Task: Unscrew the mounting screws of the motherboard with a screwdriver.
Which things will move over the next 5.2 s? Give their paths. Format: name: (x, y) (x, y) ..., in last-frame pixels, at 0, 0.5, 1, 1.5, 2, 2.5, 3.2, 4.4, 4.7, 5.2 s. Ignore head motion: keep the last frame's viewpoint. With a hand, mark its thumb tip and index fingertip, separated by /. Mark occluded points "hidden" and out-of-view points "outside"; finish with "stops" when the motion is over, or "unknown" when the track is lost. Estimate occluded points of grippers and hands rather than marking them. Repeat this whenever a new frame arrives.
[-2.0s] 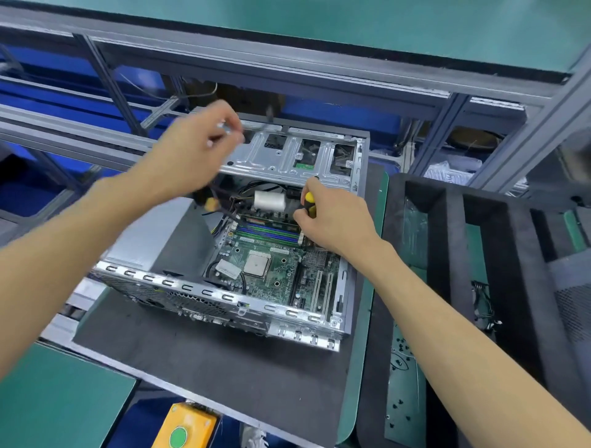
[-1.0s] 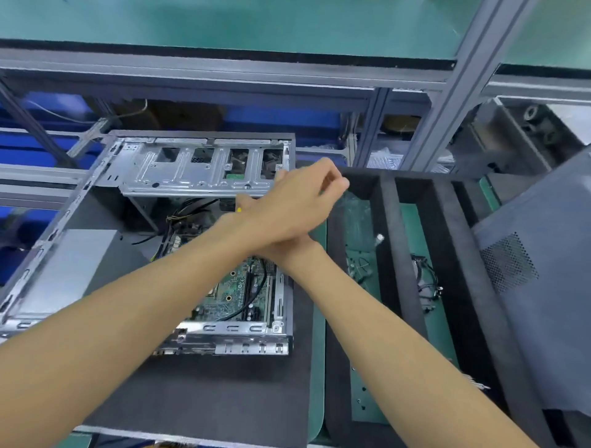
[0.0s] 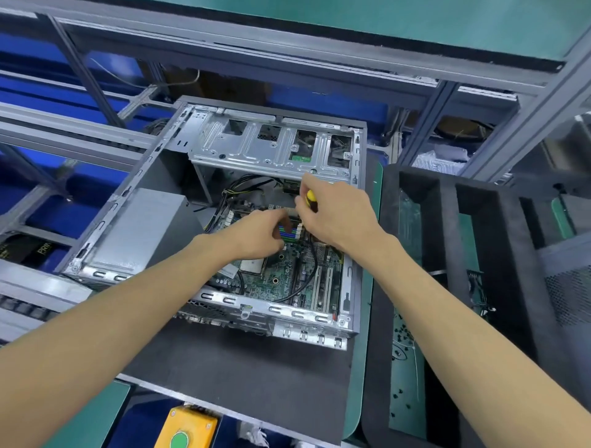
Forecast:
yellow and black screwdriver: (311, 199) (310, 198) (312, 202) (307, 182) (315, 187) (319, 200) (316, 201) (317, 201) (315, 205) (320, 197)
black cable with white label: (303, 286) (299, 289) (268, 190) (264, 185) (271, 258) (259, 251) (261, 255) (265, 257) (280, 260) (276, 253)
left hand: (279, 242)/(285, 230) (304, 274)/(286, 283) (267, 174)/(240, 200) (258, 202)/(222, 202) (279, 242)/(301, 228) (267, 235)/(271, 222) (265, 236)/(276, 225) (269, 240)/(276, 230) (291, 249)/(293, 224) (283, 231)/(281, 234)
right hand: (295, 196)/(305, 193) (296, 201)/(303, 192) (299, 197)/(309, 191) (318, 170)/(321, 176) (320, 173)/(325, 177) (318, 184)/(331, 192) (311, 192)/(323, 195) (312, 189)/(325, 196) (313, 186)/(326, 197) (326, 173)/(338, 185)

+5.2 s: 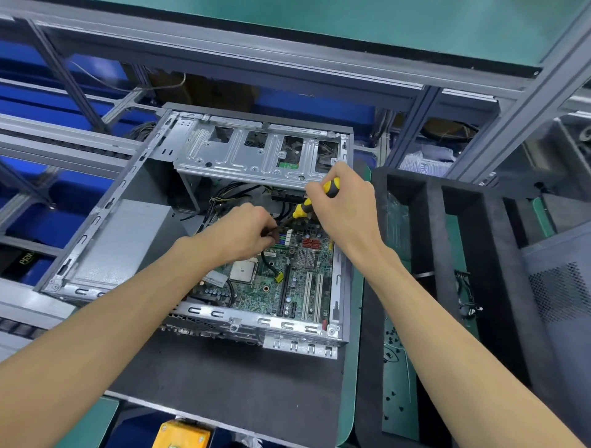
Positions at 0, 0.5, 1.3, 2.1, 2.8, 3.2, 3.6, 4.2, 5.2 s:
yellow and black screwdriver: (307, 205) (437, 186) (417, 209) (323, 211) (320, 229) (320, 228) (319, 229) (320, 229) (320, 214)
black cable with white label: (266, 260) (258, 266) (246, 274) stops
left hand: (273, 238)/(270, 241) (394, 241)/(402, 236) (312, 213)/(327, 221) (292, 264)/(295, 256) (291, 258)/(295, 253) (290, 258)/(296, 254) (289, 258)/(293, 254) (289, 258)/(292, 255) (311, 234)/(332, 180)
right hand: (313, 181)/(326, 193) (462, 183)/(474, 195) (442, 186)/(456, 203) (320, 195)/(333, 192) (315, 199)/(338, 202) (316, 199)/(337, 202) (317, 200)/(339, 202) (318, 202)/(340, 205) (314, 217)/(319, 181)

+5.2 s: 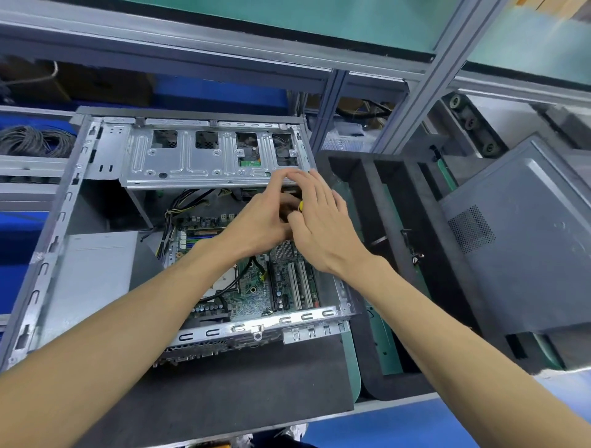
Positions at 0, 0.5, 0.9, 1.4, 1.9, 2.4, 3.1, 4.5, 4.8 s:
yellow and black screwdriver: (300, 207) (293, 216) (289, 213) (292, 213) (297, 220) (301, 219) (307, 216) (303, 226) (300, 225)
left hand: (296, 227)/(303, 172) (292, 221)/(301, 202) (290, 217)/(295, 203) (291, 217)/(298, 205) (292, 210)/(290, 204) (314, 199)/(298, 200) (304, 212)/(290, 213) (298, 215)/(300, 206) (296, 224)/(290, 215)
right hand: (297, 211)/(292, 175) (326, 197)/(321, 190) (326, 201)/(313, 214) (328, 200)/(317, 215) stops

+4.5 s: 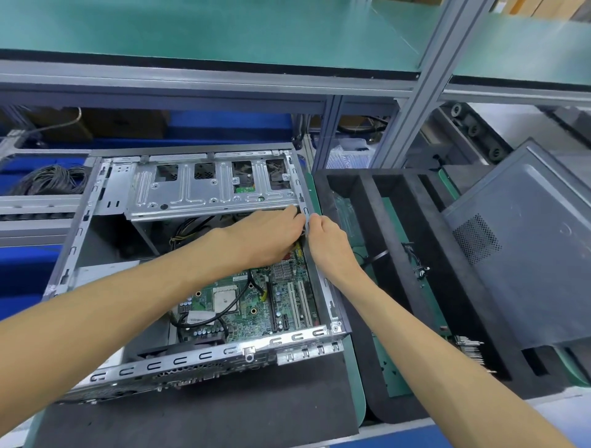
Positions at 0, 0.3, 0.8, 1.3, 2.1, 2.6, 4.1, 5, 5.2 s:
yellow and black screwdriver: (297, 247) (294, 245) (300, 238) (299, 240) (301, 248) (299, 248) (294, 227) stops
left hand: (292, 236)/(294, 227) (291, 244)/(285, 236) (293, 234)/(279, 235) (289, 232)/(287, 220) (305, 219)/(294, 210) (300, 221)/(291, 208) (299, 225)/(302, 217) (277, 195)/(262, 225) (257, 208)/(254, 234)
right hand: (315, 219)/(308, 236) (317, 220)/(311, 237) (314, 219)/(307, 236) (315, 218)/(308, 236) (313, 216)/(305, 234) (315, 214)/(311, 209) (287, 231)/(291, 218) (284, 235)/(287, 229) (283, 227)/(284, 224)

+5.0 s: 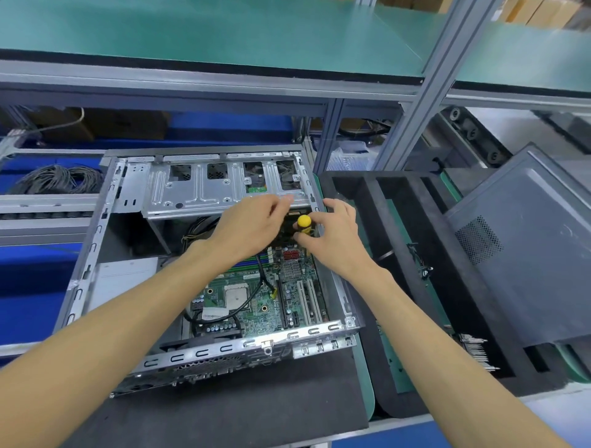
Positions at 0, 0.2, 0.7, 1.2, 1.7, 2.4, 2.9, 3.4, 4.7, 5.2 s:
yellow and black screwdriver: (304, 227) (306, 226) (307, 200) (422, 214) (465, 230) (350, 201) (247, 198) (214, 203) (274, 260) (232, 212)
left hand: (292, 195)/(275, 223) (271, 208)/(267, 233) (290, 220)/(300, 251) (349, 220)/(360, 240) (406, 241)/(407, 256) (356, 190)/(347, 169) (265, 172)/(244, 177) (219, 185)/(206, 187) (272, 262)/(282, 250) (243, 213)/(235, 201)
right hand: (296, 233)/(299, 228) (296, 226)/(297, 223) (300, 184)/(301, 195) (431, 181)/(428, 195) (468, 199)/(471, 214) (364, 160)/(345, 215) (299, 168)/(280, 196) (309, 207)/(309, 182) (316, 216)/(317, 211) (219, 231)/(228, 220)

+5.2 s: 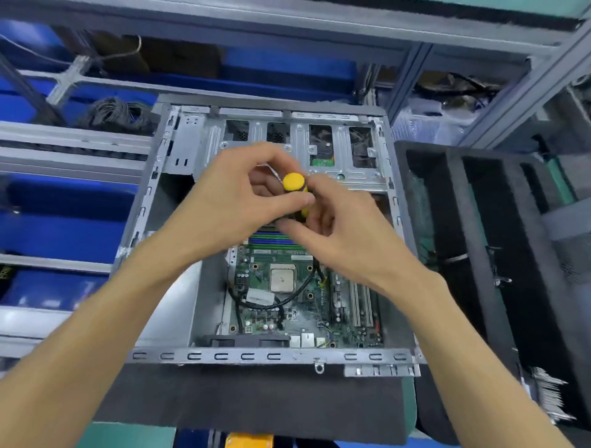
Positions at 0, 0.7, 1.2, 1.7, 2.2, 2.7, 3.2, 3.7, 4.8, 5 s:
yellow and black screwdriver: (297, 197) (223, 278) (230, 289) (230, 285) (229, 288) (220, 311) hidden hidden hidden (298, 246)
left hand: (312, 201)/(304, 184) (220, 187)/(227, 212) (203, 192)/(211, 215) (202, 190)/(213, 215) (202, 190)/(213, 214) (204, 191)/(214, 215) (201, 193)/(208, 217) (200, 191)/(208, 217) (201, 190)/(214, 215) (205, 179)/(225, 203)
right hand: (279, 219)/(291, 205) (210, 283)/(213, 277) (219, 291)/(226, 290) (218, 287)/(228, 285) (218, 290)/(228, 285) (212, 318)/(223, 305) (192, 318)/(215, 315) (192, 323)/(215, 317) (208, 303)/(217, 288) (337, 237)/(298, 238)

